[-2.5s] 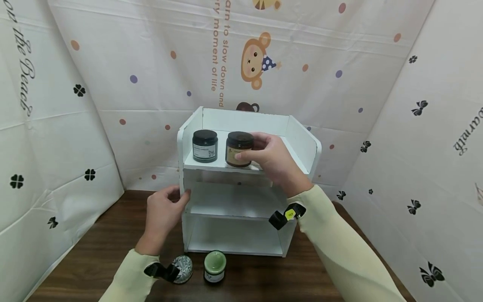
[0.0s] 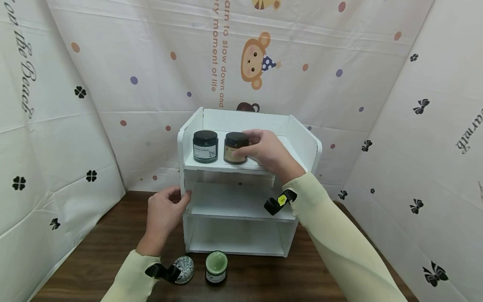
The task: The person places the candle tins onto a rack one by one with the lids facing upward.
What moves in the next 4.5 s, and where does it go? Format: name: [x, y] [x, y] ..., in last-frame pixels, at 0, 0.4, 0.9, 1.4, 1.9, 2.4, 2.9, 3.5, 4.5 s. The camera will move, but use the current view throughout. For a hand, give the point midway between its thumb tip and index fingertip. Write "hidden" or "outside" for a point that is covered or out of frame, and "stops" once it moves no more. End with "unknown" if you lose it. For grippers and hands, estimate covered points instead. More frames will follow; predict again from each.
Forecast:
right hand: [235, 145] [243, 141] [251, 143] [256, 152] [260, 173] [254, 198] [246, 216] [240, 230] [231, 248]

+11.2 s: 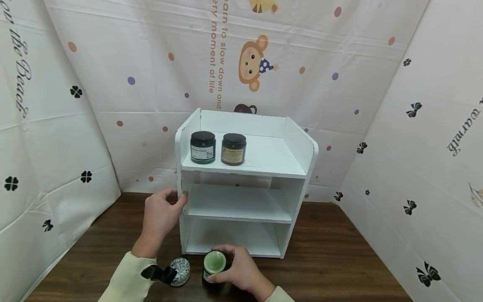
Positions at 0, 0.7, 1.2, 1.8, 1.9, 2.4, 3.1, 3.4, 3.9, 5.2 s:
green candle jar with black lid and white label: [215, 267] [215, 266] [216, 265] [217, 263] [217, 263] [217, 259] [217, 255] [217, 253] [217, 249] [220, 241]
right hand: [210, 267] [209, 267] [210, 266] [211, 265] [211, 264] [212, 260] [214, 254] [216, 252] [218, 248] [223, 238]

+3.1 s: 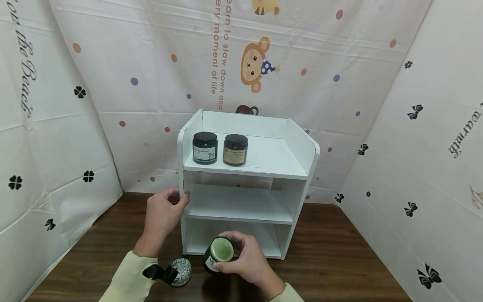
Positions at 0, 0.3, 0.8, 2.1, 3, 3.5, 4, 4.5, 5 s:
green candle jar with black lid and white label: [219, 255] [219, 253] [219, 249] [221, 241] [221, 239] [221, 238] [221, 239] [222, 237] [224, 235]
right hand: [216, 254] [217, 252] [220, 248] [225, 239] [226, 238] [227, 237] stops

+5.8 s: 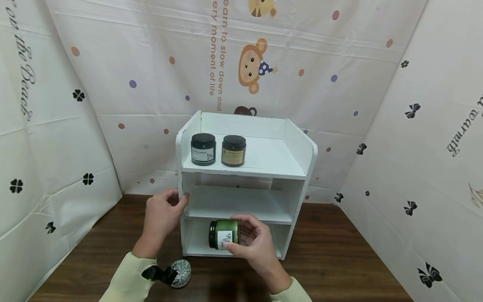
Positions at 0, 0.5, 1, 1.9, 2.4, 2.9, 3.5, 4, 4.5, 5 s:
green candle jar with black lid and white label: [224, 234] [226, 233] [227, 232] [229, 229] [231, 228] [233, 228] [232, 228] [233, 228] stops

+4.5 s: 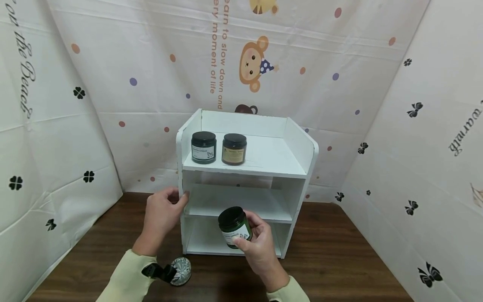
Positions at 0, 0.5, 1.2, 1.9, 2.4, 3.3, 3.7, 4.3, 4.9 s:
green candle jar with black lid and white label: [235, 226] [236, 226] [235, 227] [235, 227] [239, 221] [245, 209] [247, 205] [251, 198] [256, 187]
right hand: [234, 228] [236, 227] [234, 229] [234, 228] [240, 221] [246, 207] [248, 205] [251, 197] [256, 186]

